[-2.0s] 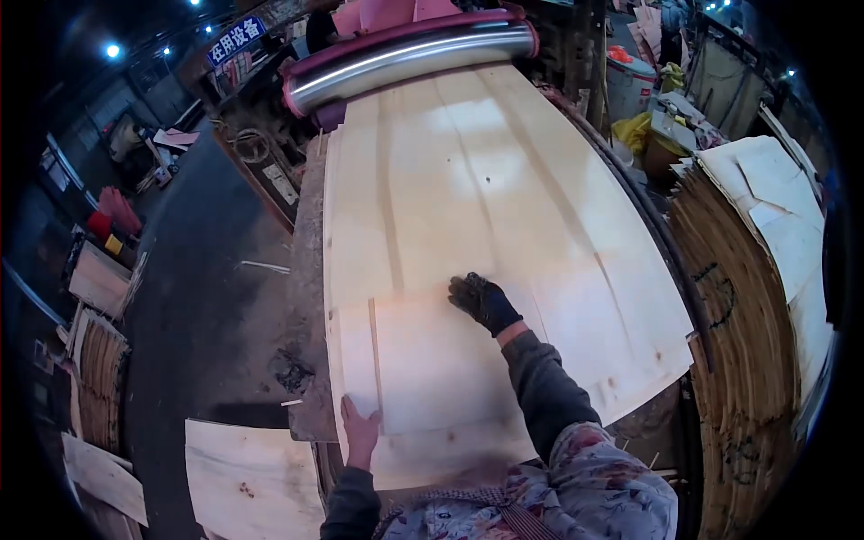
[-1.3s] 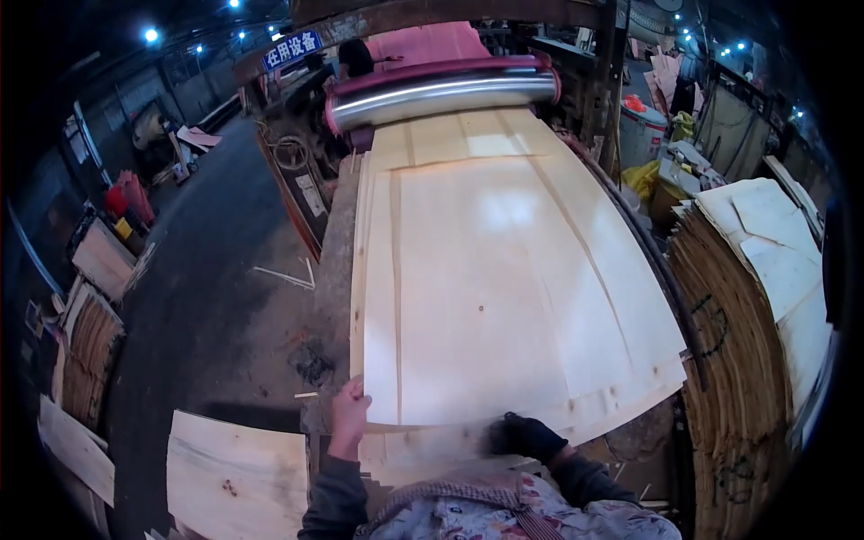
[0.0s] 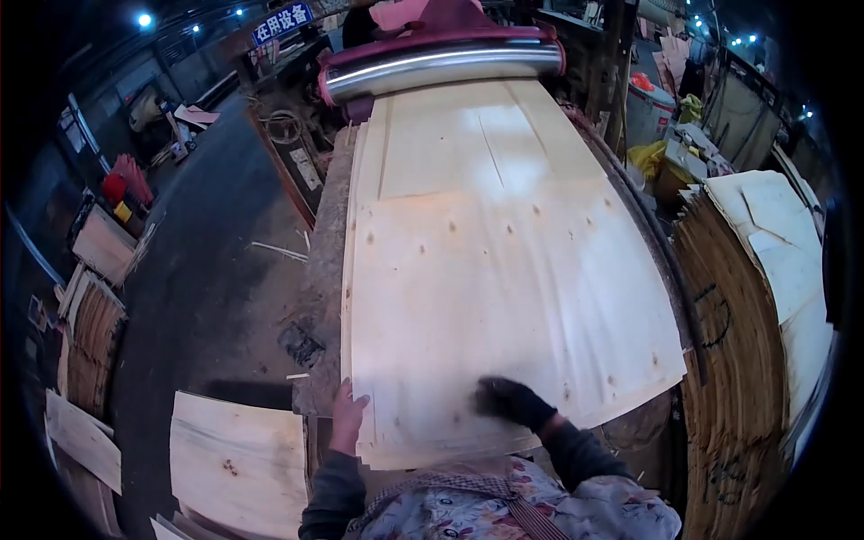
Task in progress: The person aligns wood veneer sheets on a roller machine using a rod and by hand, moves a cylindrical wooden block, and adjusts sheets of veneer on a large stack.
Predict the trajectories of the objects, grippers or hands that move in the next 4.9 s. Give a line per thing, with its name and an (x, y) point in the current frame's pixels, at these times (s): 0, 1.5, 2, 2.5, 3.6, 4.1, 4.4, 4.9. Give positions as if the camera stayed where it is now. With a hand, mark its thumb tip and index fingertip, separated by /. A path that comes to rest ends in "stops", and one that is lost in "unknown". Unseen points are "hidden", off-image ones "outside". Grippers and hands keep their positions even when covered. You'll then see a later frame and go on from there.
pale veneer sheet with knots: (493, 297) (488, 252) (495, 253) (480, 241) (525, 256) (526, 242) (503, 233) (489, 229)
left hand: (370, 397)/(354, 379) (357, 390)/(342, 384) (377, 388)/(370, 374) (326, 359)/(335, 350) (366, 377)/(342, 370) stops
right hand: (498, 381)/(481, 383) (562, 402)/(547, 411) (530, 404)/(512, 409) (542, 399)/(518, 415) (562, 399)/(558, 389) (627, 339)/(644, 324) stops

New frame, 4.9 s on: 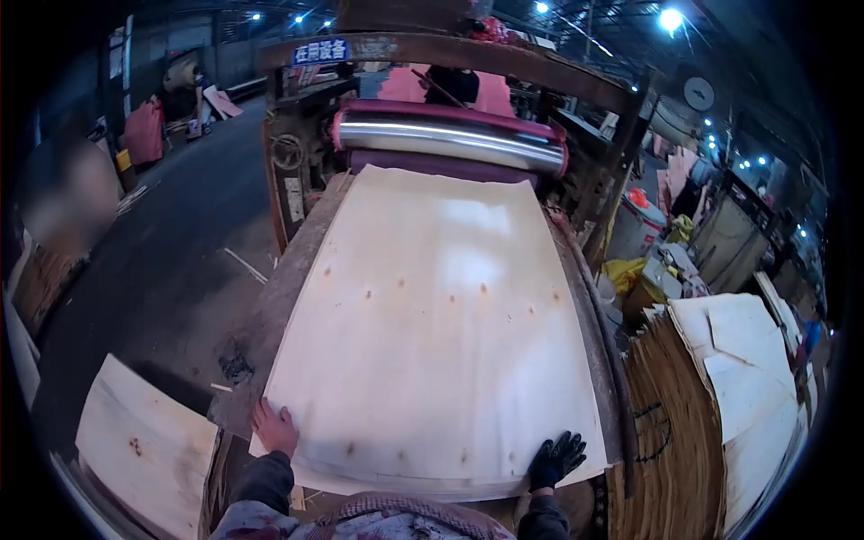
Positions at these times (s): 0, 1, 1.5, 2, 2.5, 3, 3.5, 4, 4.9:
pale veneer sheet with knots: (435, 310) (434, 318) (488, 351) (506, 374) (484, 334) (462, 321) (457, 323) stops

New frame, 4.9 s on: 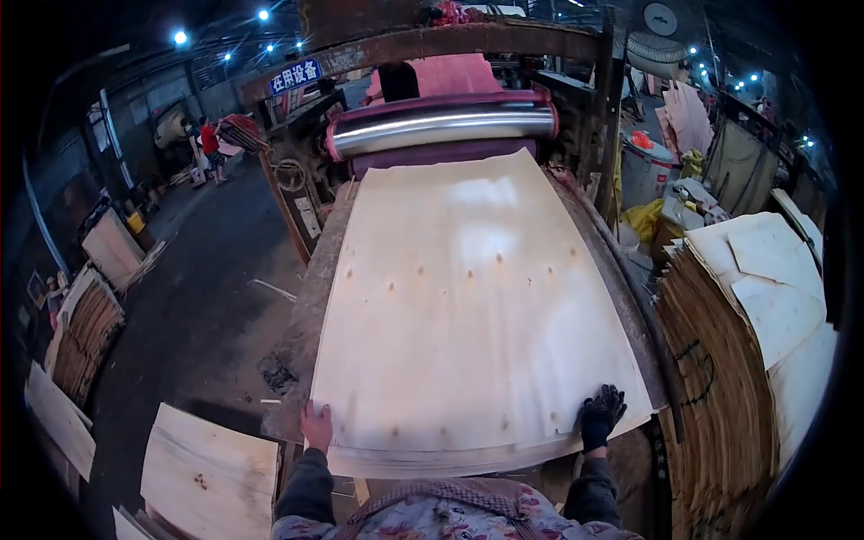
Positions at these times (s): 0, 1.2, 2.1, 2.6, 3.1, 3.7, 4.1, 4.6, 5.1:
pale veneer sheet with knots: (466, 294) (411, 309) (441, 254) (438, 228) (414, 187) hidden hidden hidden hidden
pale veneer sheet with knots: hidden hidden (412, 418) (412, 418) (419, 325) (429, 281) (431, 244) (414, 190) (414, 190)
pale veneer sheet with knots: hidden hidden hidden hidden hidden (399, 438) (399, 438) (420, 325) (422, 294)
left hand: (327, 410)/(312, 401) (284, 389)/(288, 370) (327, 437)/(313, 421) (326, 436)/(310, 421) (301, 425)/(301, 407) (311, 423)/(300, 406) (328, 437)/(311, 421) (297, 428)/(298, 408) (285, 414)/(280, 392)
right hand: (590, 402)/(605, 387) (472, 448)/(454, 454) (461, 364)/(453, 373) (441, 330)/(431, 331) (435, 444)/(420, 449) (446, 397)/(435, 405) (443, 348)/(435, 344) (433, 455)/(422, 459) (445, 437)/(438, 440)

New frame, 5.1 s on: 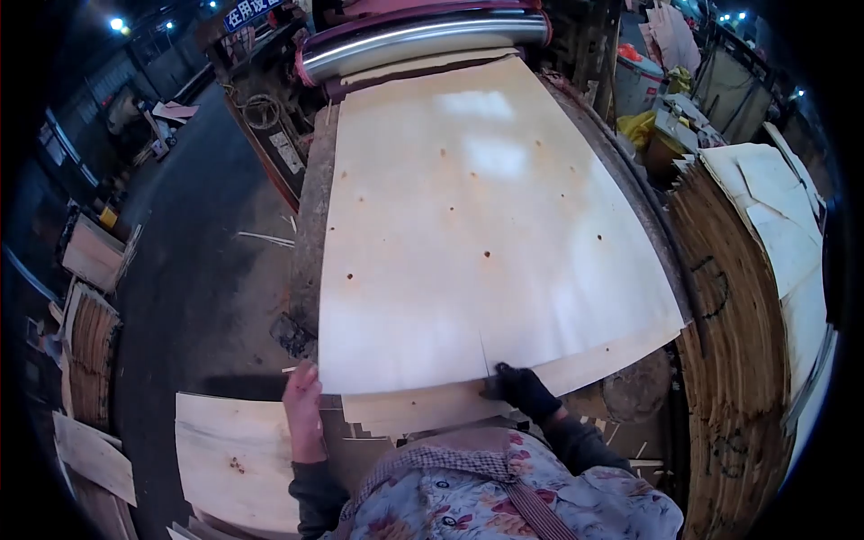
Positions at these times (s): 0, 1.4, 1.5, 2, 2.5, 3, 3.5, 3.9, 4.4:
pale veneer sheet with knots: (473, 216) (440, 65) (440, 65) hidden hidden hidden hidden hidden hidden
pale veneer sheet with knots: (439, 408) (478, 240) (483, 226) (477, 162) (446, 97) (446, 97) hidden hidden hidden
pale veneer sheet with knots: hidden hidden (445, 411) (445, 411) (480, 272) (482, 225) (482, 160) (444, 104) (444, 104)
pale veneer sheet with knots: hidden hidden hidden hidden hidden (444, 410) (444, 410) (487, 265) (489, 205)
left hand: (322, 388)/(309, 363) (315, 389)/(307, 361) (324, 385)/(314, 363) (376, 400)/(342, 389) (334, 401)/(327, 384) (315, 386)/(305, 366) (378, 409)/(358, 395) (354, 402)/(345, 382) (361, 403)/(342, 386)
right hand: (501, 373)/(492, 376) (513, 391)/(503, 396) (502, 381)/(497, 384) (479, 275)/(468, 272) (492, 406)/(477, 411) (497, 384)/(490, 379) (491, 273)/(480, 273) (503, 400)/(487, 411) (494, 354)/(487, 364)

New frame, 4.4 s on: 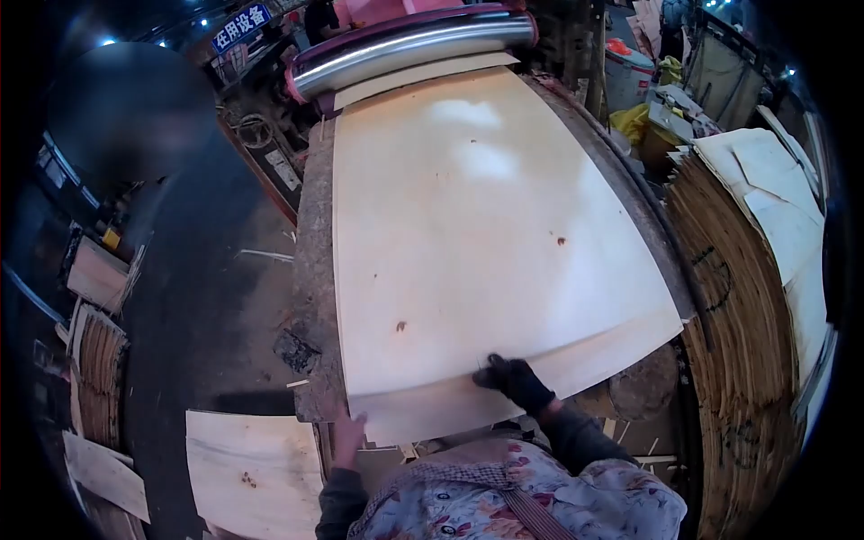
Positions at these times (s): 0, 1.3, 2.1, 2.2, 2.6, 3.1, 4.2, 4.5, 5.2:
pale veneer sheet with knots: (475, 216) (424, 99) hidden hidden hidden hidden hidden hidden hidden
pale veneer sheet with knots: (452, 408) (460, 262) (461, 168) (451, 150) (451, 150) (451, 150) hidden hidden hidden
pale veneer sheet with knots: hidden hidden (473, 351) (476, 307) (470, 275) (465, 224) (415, 106) (415, 106) hidden
pale veneer sheet with large knots: hidden hidden hidden hidden hidden (462, 410) (480, 273) (475, 249) (468, 184)
left hand: (364, 415)/(345, 399) (313, 388)/(318, 377) (368, 423)/(361, 416) (362, 422)/(356, 414) (348, 418)/(341, 404) (353, 412)/(335, 392) (361, 421)/(356, 406) (332, 414)/(327, 399) (401, 431)/(376, 406)
right hand: (491, 362)/(485, 372) (512, 394)/(500, 408) (484, 289)/(472, 288) (481, 317)/(469, 317) (518, 399)/(499, 410) (515, 360)/(505, 372) (531, 412)/(519, 415) (524, 399)/(521, 389) (499, 293)/(492, 292)

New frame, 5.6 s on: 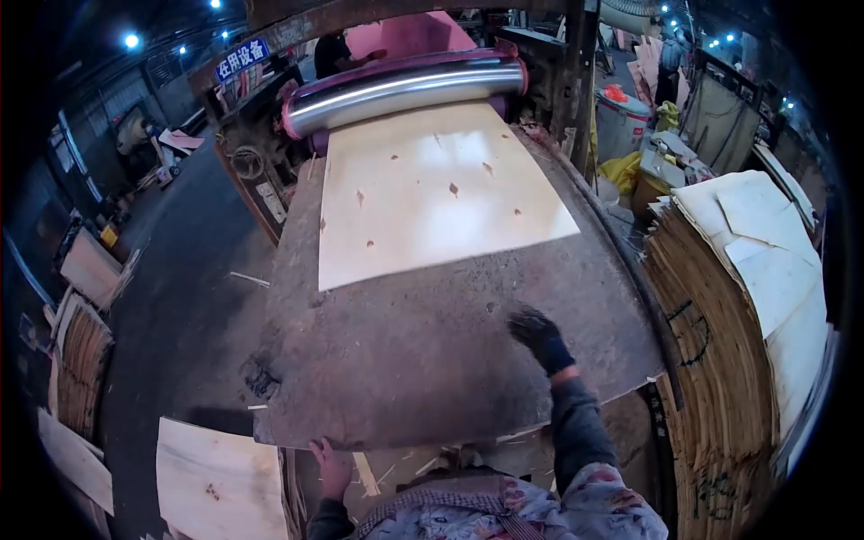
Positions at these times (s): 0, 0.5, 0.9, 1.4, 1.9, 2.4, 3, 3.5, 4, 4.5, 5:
cylindrical wooden block: (626, 425) (626, 425) (626, 425) (626, 425) (620, 429) (625, 436) (652, 534) outside hidden (794, 219) (716, 124)
left hand: (347, 462)/(323, 439) (353, 439)/(347, 424) (462, 408)/(454, 396) (576, 450)/(578, 438) (591, 427)/(585, 421) (595, 432)/(588, 421) (653, 501)/(662, 494) unknown
right hand: (520, 333)/(512, 322) (659, 384)/(662, 377) (650, 438)/(650, 435) (631, 490)/(633, 486) (631, 460)/(640, 457) (638, 460)/(641, 456) outside outside unknown

